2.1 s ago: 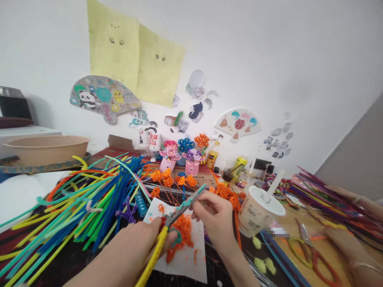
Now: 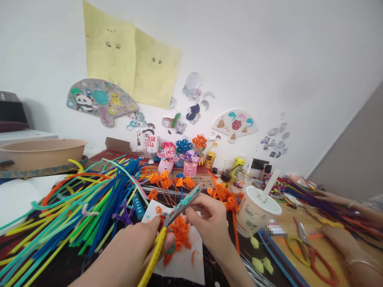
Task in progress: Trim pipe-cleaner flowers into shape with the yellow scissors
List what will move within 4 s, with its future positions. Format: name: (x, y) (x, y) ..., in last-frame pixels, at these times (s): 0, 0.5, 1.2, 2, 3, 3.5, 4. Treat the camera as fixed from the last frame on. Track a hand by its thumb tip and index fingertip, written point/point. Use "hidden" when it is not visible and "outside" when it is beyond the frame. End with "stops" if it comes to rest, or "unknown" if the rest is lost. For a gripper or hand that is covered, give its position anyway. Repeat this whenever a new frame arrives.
right hand: (187, 209)/(184, 214) (187, 208)/(185, 214) (188, 207)/(188, 214) (186, 209)/(184, 213) (192, 203)/(191, 210) stops

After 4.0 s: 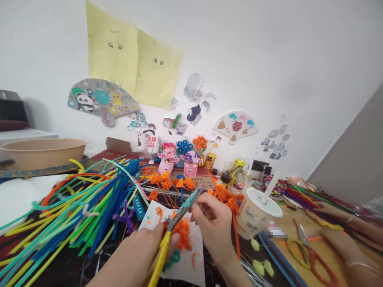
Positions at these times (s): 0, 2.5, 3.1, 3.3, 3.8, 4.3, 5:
yellow and red handled scissors: (169, 231) hidden hidden hidden (171, 233) (165, 223) (157, 209)
teal pipe-cleaner flower: (173, 257) (175, 260) (174, 263) (175, 263) (175, 262) (173, 265) (185, 237)
right hand: (193, 204)/(192, 214) (192, 207)/(190, 218) (193, 207)/(191, 219) (193, 207)/(190, 218) (194, 208)/(191, 218) (193, 208)/(190, 219) (203, 193)/(201, 200)

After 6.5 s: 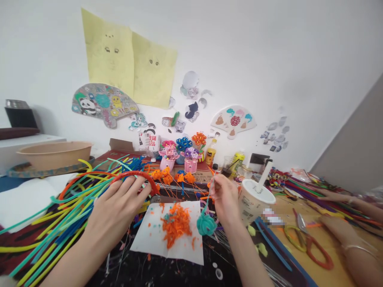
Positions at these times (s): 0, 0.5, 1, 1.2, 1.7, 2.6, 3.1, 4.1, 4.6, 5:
yellow and red handled scissors: (145, 198) (145, 199) (151, 194) (164, 204) (152, 188) (162, 182) (134, 169) (158, 191) (165, 202) (164, 202)
teal pipe-cleaner flower: (206, 225) (204, 226) (184, 236) (175, 240) (174, 213) (196, 189) (195, 200) (236, 173) (239, 175) (242, 176)
left hand: (134, 195)/(146, 189) (134, 194)/(144, 189) (164, 197)/(156, 207) (182, 209)/(173, 221) (171, 190)/(166, 207) (181, 180)/(176, 187) (158, 169)/(154, 176) (165, 195)/(155, 195) (170, 208)/(158, 208) (170, 206)/(159, 209)
right hand: (214, 177)/(214, 184) (212, 177)/(212, 184) (197, 183)/(196, 189) (190, 187)/(189, 193) (171, 215)/(165, 200) (187, 186)/(186, 189) (185, 194)/(185, 203) (224, 172)/(223, 174) (225, 175)/(225, 176) (228, 175)/(228, 176)

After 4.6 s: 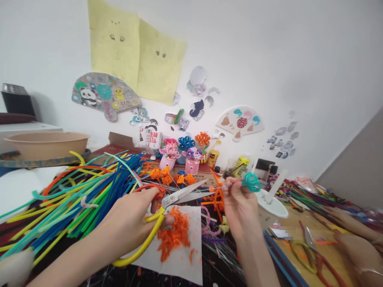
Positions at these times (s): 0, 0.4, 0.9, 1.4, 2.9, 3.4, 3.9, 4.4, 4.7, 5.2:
teal pipe-cleaner flower: (251, 183) (256, 184) (257, 184) (258, 184) (254, 183) (248, 182) (246, 182) stops
left hand: (167, 215)/(154, 213) (168, 213)/(154, 214) (171, 217)/(155, 217) (169, 217)/(152, 220) (168, 216)/(151, 222) (168, 216)/(151, 224) (162, 219)/(153, 221) (165, 223)/(157, 221) (164, 222)/(156, 221) (166, 224)/(155, 226)

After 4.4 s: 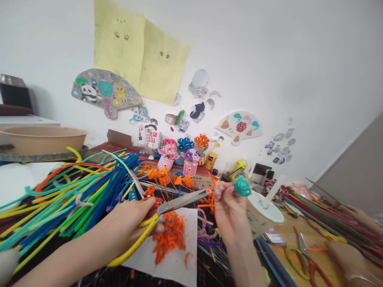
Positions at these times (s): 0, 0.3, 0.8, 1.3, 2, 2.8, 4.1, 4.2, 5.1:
yellow and red handled scissors: (157, 213) (157, 214) (157, 215) (158, 213) (158, 215) (159, 216) (159, 217) (159, 217) (143, 203)
left hand: (161, 224)/(153, 223) (161, 224)/(152, 222) (162, 225)/(151, 228) (161, 223)/(153, 222) (161, 226)/(153, 223) (161, 225)/(154, 226) (163, 226)/(153, 229) (163, 226)/(153, 227) (142, 210)/(135, 204)

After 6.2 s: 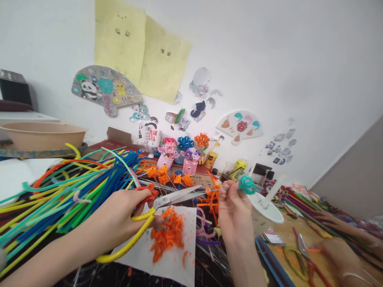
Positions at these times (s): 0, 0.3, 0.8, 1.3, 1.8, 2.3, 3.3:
yellow and red handled scissors: (153, 206) (153, 208) (153, 209) (153, 210) (153, 208) (150, 198) (153, 206)
teal pipe-cleaner flower: (247, 185) (248, 186) (249, 187) (249, 186) (244, 179) (243, 181) (237, 183)
left hand: (161, 217)/(143, 216) (161, 218)/(141, 219) (161, 220)/(138, 222) (160, 221)/(137, 226) (160, 219)/(137, 225) (155, 209)/(148, 209) (161, 215)/(146, 216)
right hand: (233, 183)/(232, 184) (235, 183)/(233, 186) (236, 184)/(234, 185) (235, 183)/(233, 184) (220, 182)/(216, 187) (216, 183)/(213, 187) (215, 184)/(214, 188)

